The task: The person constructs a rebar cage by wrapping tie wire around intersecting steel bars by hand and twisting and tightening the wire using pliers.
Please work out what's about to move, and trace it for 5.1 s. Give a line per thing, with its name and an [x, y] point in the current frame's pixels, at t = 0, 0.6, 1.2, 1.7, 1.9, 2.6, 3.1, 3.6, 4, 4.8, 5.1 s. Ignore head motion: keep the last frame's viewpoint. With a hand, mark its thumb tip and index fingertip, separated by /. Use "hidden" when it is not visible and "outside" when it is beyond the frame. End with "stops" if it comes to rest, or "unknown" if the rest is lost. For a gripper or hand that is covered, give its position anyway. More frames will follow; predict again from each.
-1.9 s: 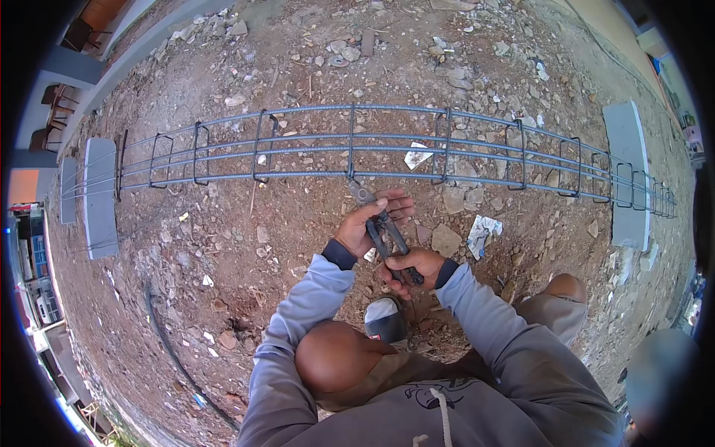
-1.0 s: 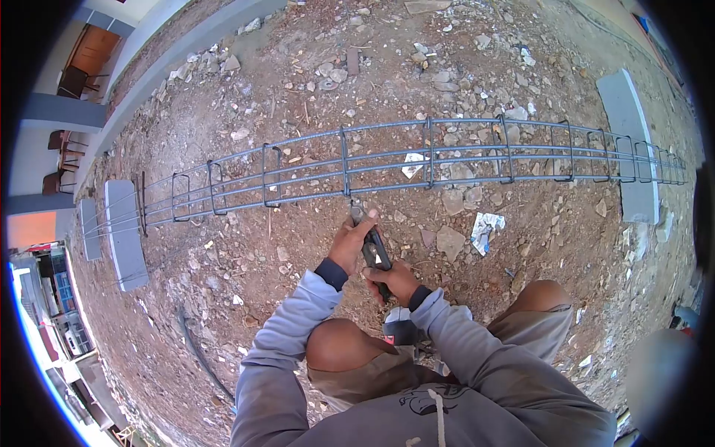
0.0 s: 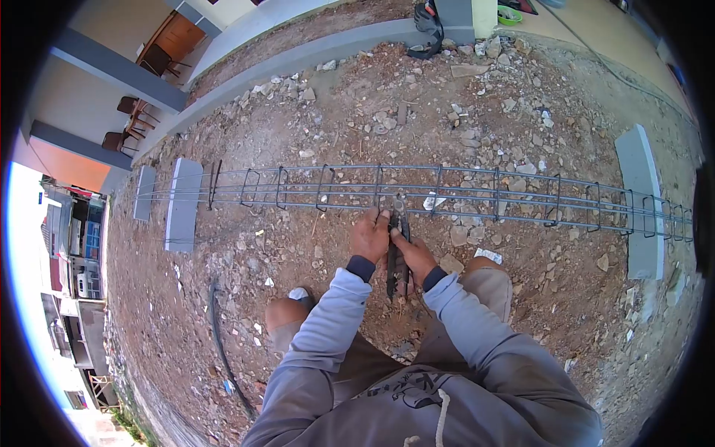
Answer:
dark metal pliers: [398, 244] [417, 176] [419, 197] stops
thin tie wire: hidden [345, 232] [309, 228] [298, 226] [306, 232] [317, 208] stops
left hand: [384, 213]/[385, 216] [341, 223]/[352, 225] [308, 213]/[320, 221] [301, 213]/[309, 224] [304, 218]/[311, 228] [312, 206]/[311, 201] [312, 207]/[314, 196] [313, 206]/[318, 198] [309, 206]/[316, 202] [310, 217]/[313, 204] [313, 214]/[312, 206]
right hand: [394, 233]/[388, 243] [410, 185]/[425, 178] [306, 237]/[309, 232] [294, 235]/[293, 231] [306, 239]/[306, 236] [324, 209]/[324, 209] [323, 209]/[324, 205] [321, 211]/[323, 208] [318, 213]/[321, 213] stops

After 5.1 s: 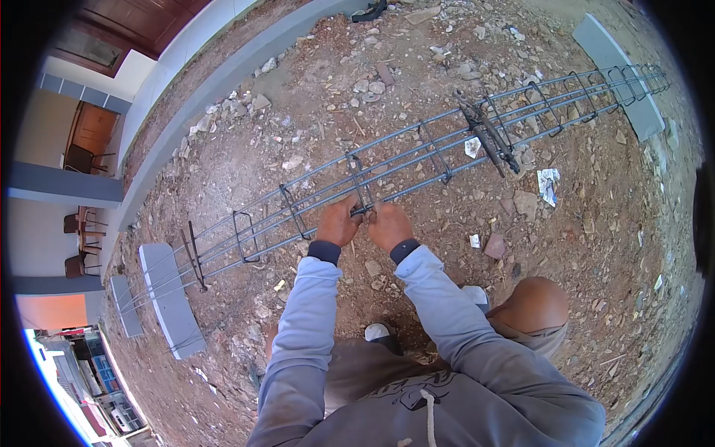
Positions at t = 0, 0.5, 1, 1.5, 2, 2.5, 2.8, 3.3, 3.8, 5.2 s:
dark metal pliers: [486, 134] [486, 134] [486, 134] [486, 134] [486, 134] [486, 134] [486, 134] [486, 134] [486, 134] [401, 211]
left hand: [364, 217]/[356, 207] [364, 215]/[357, 213] [361, 208]/[364, 212] [360, 203]/[358, 206] [359, 205]/[359, 202] [356, 225]/[368, 214] [358, 206]/[358, 200] [365, 209]/[360, 208] [367, 209]/[362, 207] [371, 221]/[377, 216]
right hand: [368, 215]/[376, 216] [367, 211]/[376, 217] [367, 214]/[375, 217] [367, 211]/[375, 215] [370, 210]/[375, 217] [371, 224]/[372, 222] [375, 238]/[376, 234] [370, 227]/[372, 218] [369, 238]/[369, 244] [432, 231]/[410, 192]

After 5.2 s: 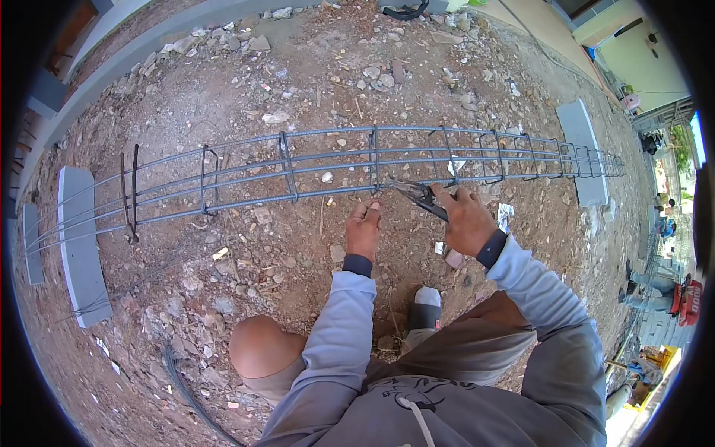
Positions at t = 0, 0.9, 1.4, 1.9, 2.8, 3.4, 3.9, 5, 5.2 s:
dark metal pliers: [427, 201] [406, 237] [390, 249] [391, 243] [383, 242] [381, 242] [370, 247] [428, 155] [421, 152]
thin tie wire: [373, 198] [375, 201] hidden hidden hidden hidden hidden [362, 249] [362, 248]
left hand: [376, 203]/[381, 201] [372, 206]/[379, 209] [399, 216]/[398, 216] [396, 207]/[390, 211] [392, 202]/[372, 214] [385, 207]/[392, 216] [362, 206]/[366, 207] [349, 208]/[357, 206] [338, 206]/[346, 205]
right hand: [453, 227]/[442, 187] [398, 248]/[406, 248] [392, 256]/[392, 260] [387, 269]/[389, 272] [385, 264]/[388, 258] [370, 264]/[373, 271] [370, 269]/[374, 271] [426, 176]/[447, 165] [412, 187]/[431, 170]

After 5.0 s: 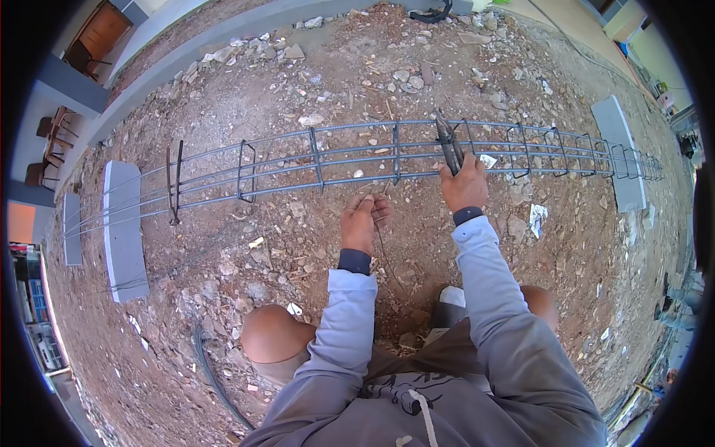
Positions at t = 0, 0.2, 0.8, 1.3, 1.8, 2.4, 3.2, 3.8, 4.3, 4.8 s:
thin tie wire: [381, 238] [380, 237] [356, 212] [335, 202] [321, 190] [320, 188] [316, 187] [312, 200] stops
left hand: [368, 198]/[377, 197] [359, 197]/[367, 196] [314, 183]/[303, 182] [327, 184]/[315, 184] [316, 186]/[310, 178] [318, 185]/[319, 176] [315, 176]/[313, 174] [303, 205]/[302, 207] [310, 199]/[312, 196] [310, 197]/[311, 203]
right hand: [445, 169]/[465, 159] [427, 178]/[443, 161] [351, 224]/[346, 226] [337, 205]/[331, 200] [330, 194]/[325, 189] [323, 188]/[319, 185] [319, 194]/[320, 196] stops

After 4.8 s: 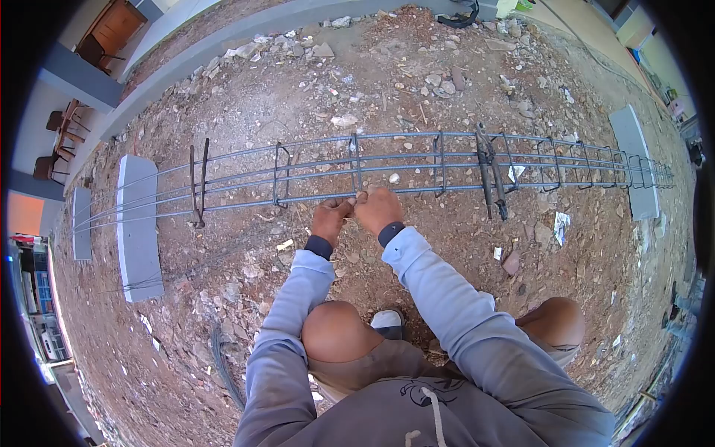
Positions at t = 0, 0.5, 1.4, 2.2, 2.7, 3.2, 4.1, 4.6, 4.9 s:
dark metal pliers: [490, 172] [490, 172] [490, 172] [490, 172] [490, 172] [487, 158] [385, 242] [392, 240] [397, 235]
left hand: [351, 200]/[351, 207] [350, 195]/[356, 198] [354, 191]/[354, 197] [355, 194]/[357, 192] [354, 195]/[361, 203] [361, 199]/[364, 210] [352, 209]/[355, 214] stops
right hand: [361, 194]/[368, 201] [361, 194]/[367, 201] [361, 201]/[366, 206] [364, 193]/[371, 182] [361, 229]/[364, 229] [488, 170]/[503, 162] [382, 259]/[383, 239] [387, 256]/[387, 226] [392, 250]/[395, 220]

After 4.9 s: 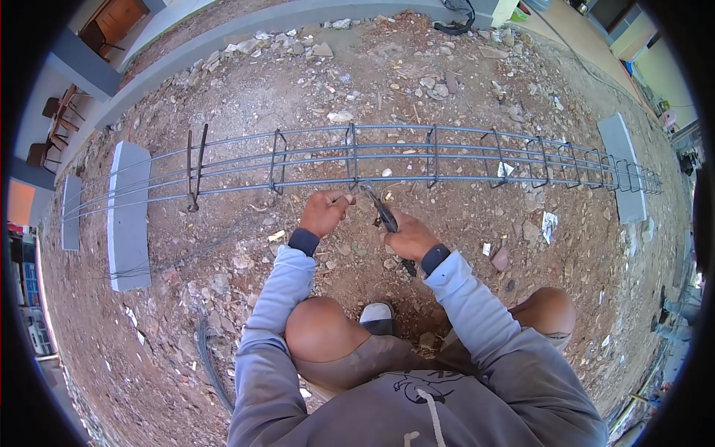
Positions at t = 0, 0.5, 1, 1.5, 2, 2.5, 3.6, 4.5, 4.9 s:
dark metal pliers: [390, 225] [383, 221] [373, 234] [364, 239] [367, 237] [372, 237] [365, 235] stops
left hand: [348, 198]/[351, 203] [349, 200]/[349, 204] [350, 196]/[353, 206] [367, 198]/[373, 206] [372, 193]/[371, 204] [373, 198]/[375, 208] [372, 198]/[380, 208] [367, 195]/[379, 205] [370, 198]/[372, 211]
right hand: [386, 236]/[389, 208] [381, 235]/[387, 206] [363, 230]/[366, 241] [356, 241]/[356, 256] [361, 260]/[354, 267] [359, 267]/[382, 256] [359, 247]/[354, 262] [352, 254]/[350, 267] [356, 254]/[356, 265]

